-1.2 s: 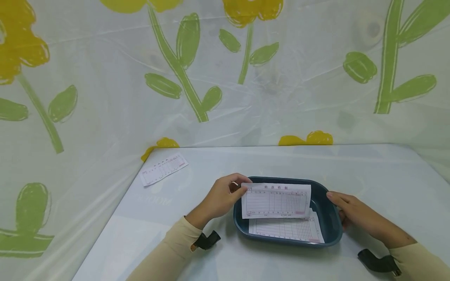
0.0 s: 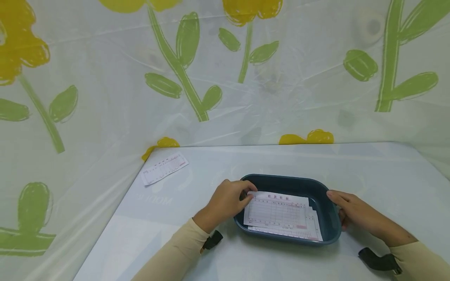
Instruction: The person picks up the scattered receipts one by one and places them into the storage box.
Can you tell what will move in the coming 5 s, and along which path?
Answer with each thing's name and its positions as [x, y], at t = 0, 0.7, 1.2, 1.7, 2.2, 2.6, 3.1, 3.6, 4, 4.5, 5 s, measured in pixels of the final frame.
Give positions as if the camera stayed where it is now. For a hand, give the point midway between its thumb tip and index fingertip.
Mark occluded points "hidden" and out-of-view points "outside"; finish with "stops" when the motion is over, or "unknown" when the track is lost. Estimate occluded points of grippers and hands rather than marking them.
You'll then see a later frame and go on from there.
white receipt with red print: [277, 212] [281, 217] stops
left hand: [253, 195] [254, 201] [253, 201] [252, 201] [254, 193] [233, 169] [203, 160] [180, 159] [161, 164] [155, 170] [153, 172]

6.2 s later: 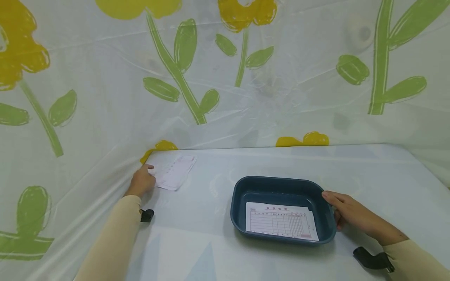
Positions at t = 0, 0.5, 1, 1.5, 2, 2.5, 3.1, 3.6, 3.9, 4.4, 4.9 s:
white receipt with red print: [175, 171] [185, 170] [186, 169] [188, 168] [194, 166] [197, 161] [198, 164] [201, 165] [207, 165] [218, 166] [230, 169]
left hand: [149, 174] [164, 178] [177, 183] [179, 182] [184, 178] [184, 174] [179, 167] [180, 165] [184, 165] [194, 164] [206, 165]

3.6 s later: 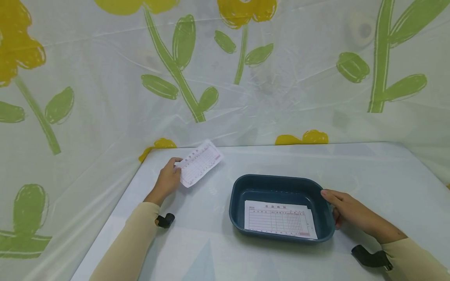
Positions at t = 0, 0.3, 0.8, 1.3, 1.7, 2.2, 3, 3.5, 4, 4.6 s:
white receipt with red print: [200, 163] [206, 163] [216, 165] [228, 167] [237, 172] [246, 176] [265, 184] [272, 189] [277, 195] [277, 204]
left hand: [178, 163] [183, 163] [193, 163] [205, 163] [214, 166] [224, 169] [244, 174] [250, 178] [255, 181] [258, 186]

